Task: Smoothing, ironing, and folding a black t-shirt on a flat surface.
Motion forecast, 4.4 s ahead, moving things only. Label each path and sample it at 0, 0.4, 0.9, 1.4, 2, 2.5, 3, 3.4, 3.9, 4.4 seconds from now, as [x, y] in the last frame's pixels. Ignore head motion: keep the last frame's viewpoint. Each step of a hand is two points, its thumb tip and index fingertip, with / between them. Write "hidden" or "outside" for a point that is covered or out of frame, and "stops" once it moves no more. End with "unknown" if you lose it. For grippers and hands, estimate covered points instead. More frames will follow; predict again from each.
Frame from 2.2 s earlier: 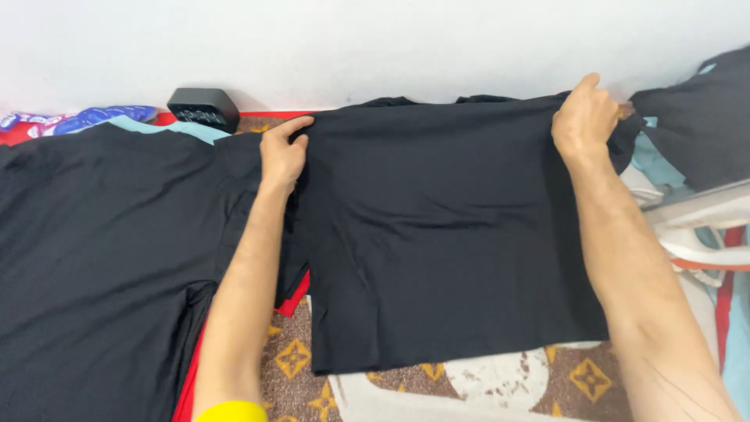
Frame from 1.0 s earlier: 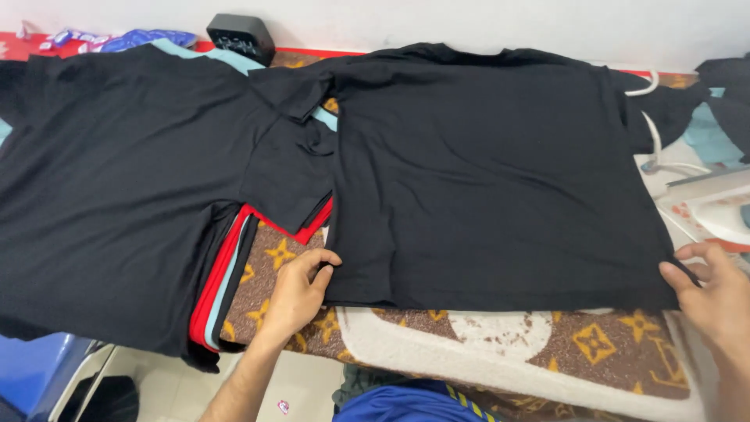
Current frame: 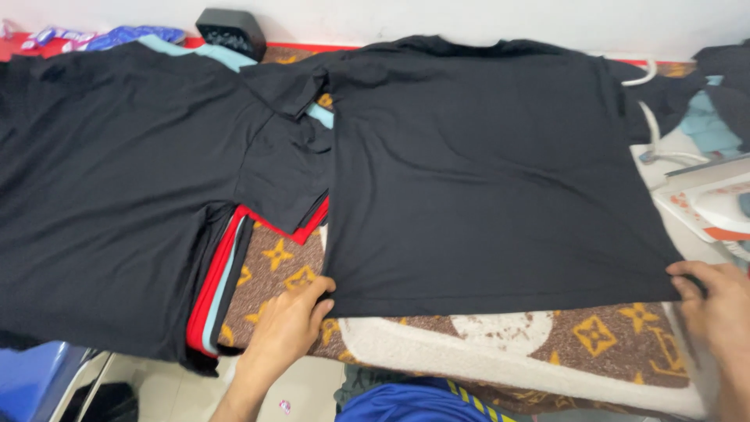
white and orange iron: [710, 209] outside outside [452, 140] [397, 116] [433, 124] [472, 151] [413, 152] [399, 203] [385, 244]
left hand: [327, 305]/[330, 290] [394, 247]/[388, 208] [410, 226]/[399, 183] [396, 227]/[369, 189] [392, 256]/[369, 211] [391, 258]/[368, 213] [382, 287]/[359, 241] [347, 303]/[338, 286] [309, 293]/[305, 298] [294, 246]/[299, 236]
right hand: [677, 279]/[672, 267] outside [737, 90]/outside [436, 150]/[432, 107] [363, 113]/[386, 87] [412, 132]/[433, 101] [461, 164]/[482, 127] [401, 170]/[409, 132] [384, 239]/[374, 198] [365, 284]/[349, 247]

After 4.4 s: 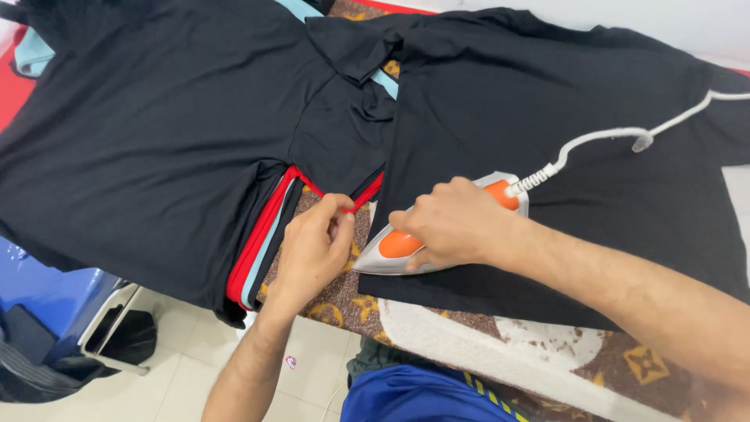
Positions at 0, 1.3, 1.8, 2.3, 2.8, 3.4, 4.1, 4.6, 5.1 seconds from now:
white and orange iron: [439, 232] [558, 277] [717, 296] [744, 286] [698, 284] [683, 256] [628, 218] [704, 193] [561, 154]
left hand: [347, 219]/[352, 209] [450, 238]/[463, 216] [460, 274]/[464, 221] [505, 317]/[522, 266] [680, 148]/[716, 142] [696, 131]/[739, 110] [496, 133]/[489, 118] [484, 131]/[480, 112] [459, 117]/[469, 92]
right hand: [413, 269]/[399, 228] [518, 308]/[536, 262] [677, 308]/[719, 275] [695, 295]/[745, 268] [657, 298]/[670, 251] [635, 263]/[677, 239] [586, 227]/[616, 195] [660, 176]/[700, 157] [520, 145]/[547, 120]

